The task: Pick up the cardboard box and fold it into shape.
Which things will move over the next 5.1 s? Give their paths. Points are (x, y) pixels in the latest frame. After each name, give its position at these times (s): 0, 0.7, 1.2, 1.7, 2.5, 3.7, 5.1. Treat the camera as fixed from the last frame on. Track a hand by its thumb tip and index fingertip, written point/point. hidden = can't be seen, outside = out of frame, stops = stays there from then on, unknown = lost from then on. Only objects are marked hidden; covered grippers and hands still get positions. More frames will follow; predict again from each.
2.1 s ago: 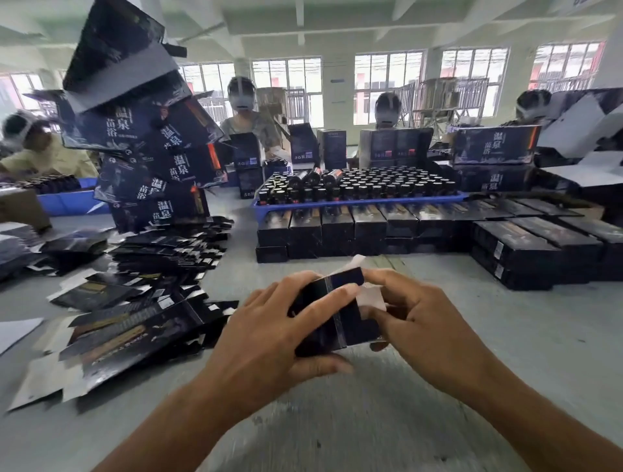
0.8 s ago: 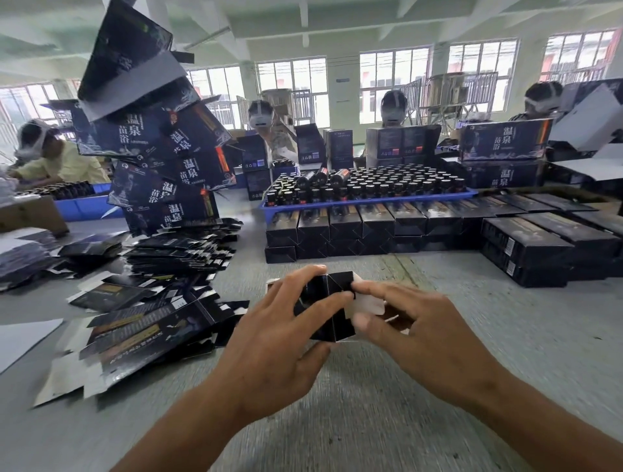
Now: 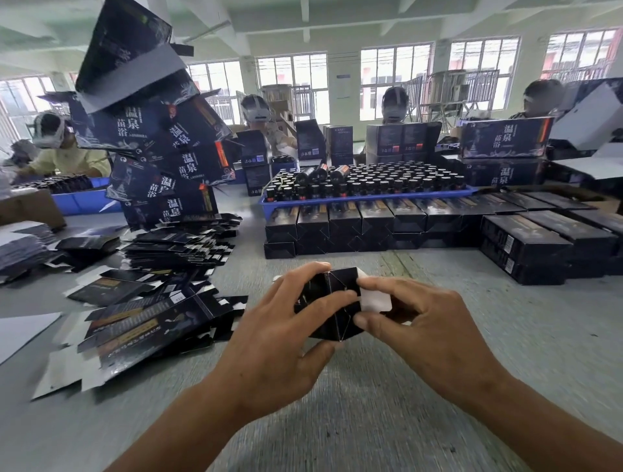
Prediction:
black printed cardboard box: (329, 304) (320, 298) (333, 310) (335, 310) (316, 290) (338, 328) (367, 323)
left hand: (334, 343)/(349, 291) (335, 333)/(335, 266) (350, 346)/(338, 267) (351, 344)/(340, 266) (309, 279)/(288, 236) (319, 287)/(327, 274) (346, 314)/(335, 265)
right hand: (357, 321)/(355, 278) (365, 299)/(351, 278) (361, 304)/(358, 293) (363, 302)/(359, 288) (338, 334)/(349, 298) (382, 280)/(373, 267) (369, 291)/(366, 257)

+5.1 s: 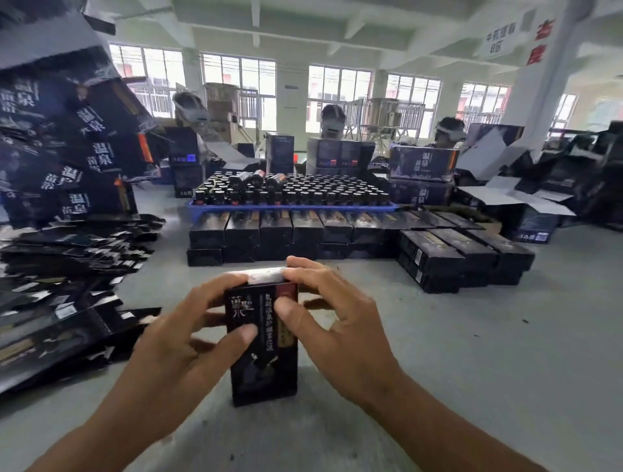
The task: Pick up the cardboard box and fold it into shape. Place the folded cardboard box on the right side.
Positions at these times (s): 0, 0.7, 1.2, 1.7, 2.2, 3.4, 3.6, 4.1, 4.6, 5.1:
black printed cardboard box: (263, 339) (313, 268) (394, 269) (381, 265) hidden (391, 273) stops
black printed cardboard box: (44, 350) (44, 350) (44, 350) (44, 350) (44, 350) (169, 314) (190, 308) (236, 321) (251, 313) (246, 311)
left hand: (255, 328)/(246, 276) (255, 336)/(236, 280) (263, 359)/(266, 317) (259, 359)/(264, 344) unknown
right hand: (281, 302)/(281, 268) (305, 312)/(316, 266) (389, 292)/(387, 271) (387, 289)/(387, 268) unknown

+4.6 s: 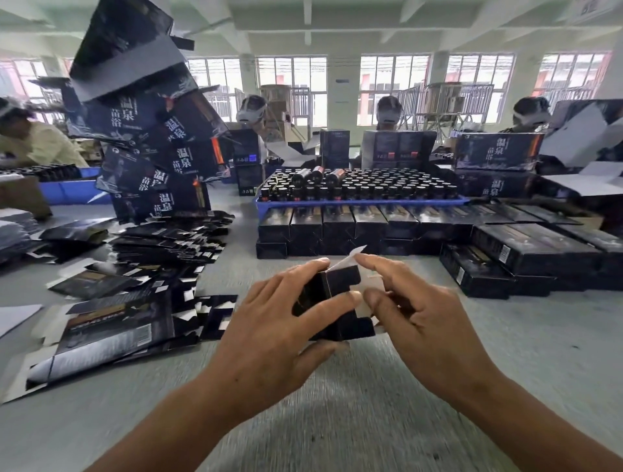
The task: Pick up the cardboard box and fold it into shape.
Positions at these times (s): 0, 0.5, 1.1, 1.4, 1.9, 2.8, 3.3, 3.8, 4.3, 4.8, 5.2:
black printed cardboard box: (331, 304) (323, 301) (317, 296) (319, 299) (317, 293) (332, 309) (318, 309) (308, 292) (336, 318) (331, 320) (331, 326)
left hand: (337, 344)/(348, 286) (331, 343)/(339, 292) (322, 334)/(332, 280) (325, 337)/(337, 282) (322, 333)/(332, 285) (350, 352)/(337, 261) (349, 349)/(355, 266) (312, 283)/(307, 247) (335, 314)/(311, 269) (312, 299)/(319, 266) (317, 295)/(324, 274)
right hand: (368, 290)/(354, 252) (365, 292)/(375, 236) (337, 342)/(337, 267) (346, 321)/(342, 272) (368, 307)/(352, 262) (357, 305)/(354, 294) (344, 312)/(351, 268) (353, 351)/(341, 308) (362, 303)/(369, 263) (365, 301)/(361, 250) (375, 293)/(357, 270)

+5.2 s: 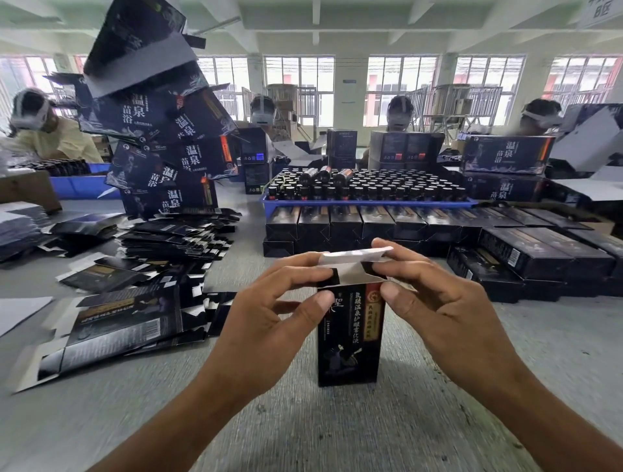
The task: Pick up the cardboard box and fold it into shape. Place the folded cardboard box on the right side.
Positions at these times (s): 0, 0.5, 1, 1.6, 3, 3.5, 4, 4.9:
black printed cardboard box: (349, 323) (352, 325) (351, 326) (351, 325) (475, 248) stops
black printed cardboard box: (121, 329) (121, 329) (121, 329) (121, 329) (121, 329) (121, 329) (117, 323) (134, 291)
left hand: (328, 293)/(335, 273) (328, 298)/(334, 272) (327, 283)/(324, 248) (341, 312)/(337, 272) (338, 331)/(343, 308) (274, 318)/(276, 276) (168, 350)/(163, 286) (182, 307)/(152, 265)
right hand: (386, 292)/(369, 269) (397, 277)/(385, 257) (392, 284)/(383, 266) (385, 288)/(376, 273) (460, 263)/(483, 238) unknown

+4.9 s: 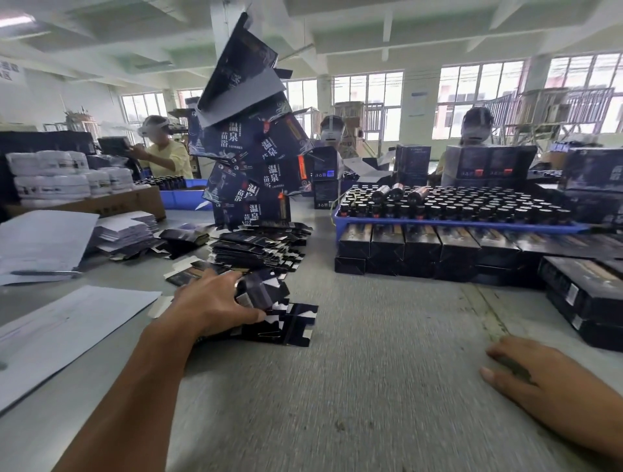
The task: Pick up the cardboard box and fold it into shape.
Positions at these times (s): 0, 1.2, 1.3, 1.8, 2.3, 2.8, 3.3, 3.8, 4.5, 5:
black printed cardboard box: (238, 297) (498, 342) (509, 343) (522, 340) (519, 336) (510, 336) (503, 333) (506, 333) (539, 340) (545, 344)
left hand: (267, 314)/(242, 273) (447, 395)/(426, 291) (445, 397)/(448, 297) (451, 381)/(448, 309) (435, 368)/(443, 319) (422, 369)/(439, 312) (423, 363)/(440, 319) (420, 361)/(439, 317) (449, 371)/(439, 282) (456, 372)/(441, 287)
right hand: (478, 369)/(478, 353) (470, 334)/(459, 330) (468, 332)/(455, 329) (467, 335)/(459, 305) (471, 331)/(477, 293) (470, 332)/(452, 306) (454, 354)/(454, 307) (462, 355)/(466, 300) (467, 334)/(462, 320) (470, 333)/(469, 328)

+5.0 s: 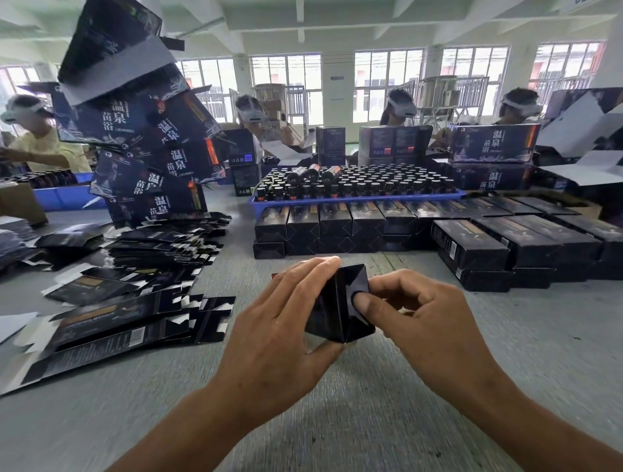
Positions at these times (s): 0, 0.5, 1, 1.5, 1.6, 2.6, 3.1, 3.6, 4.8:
black printed cardboard box: (335, 303) (322, 293) (327, 293) (341, 315) (341, 315) (340, 321) (340, 324) (341, 323) (326, 310)
left hand: (350, 337)/(332, 259) (327, 339)/(347, 268) (307, 281)/(293, 245) (329, 309)/(318, 258) (328, 309)/(321, 260) (315, 290)/(322, 275) (316, 279)/(309, 275) (310, 288)/(321, 265) (306, 295)/(288, 261)
right hand: (359, 299)/(358, 294) (357, 313)/(364, 261) (342, 322)/(346, 298) (364, 298)/(373, 268) (364, 297)/(372, 257) (377, 282)/(365, 251) (383, 284)/(366, 263) (377, 281)/(361, 270) (329, 368)/(320, 297)

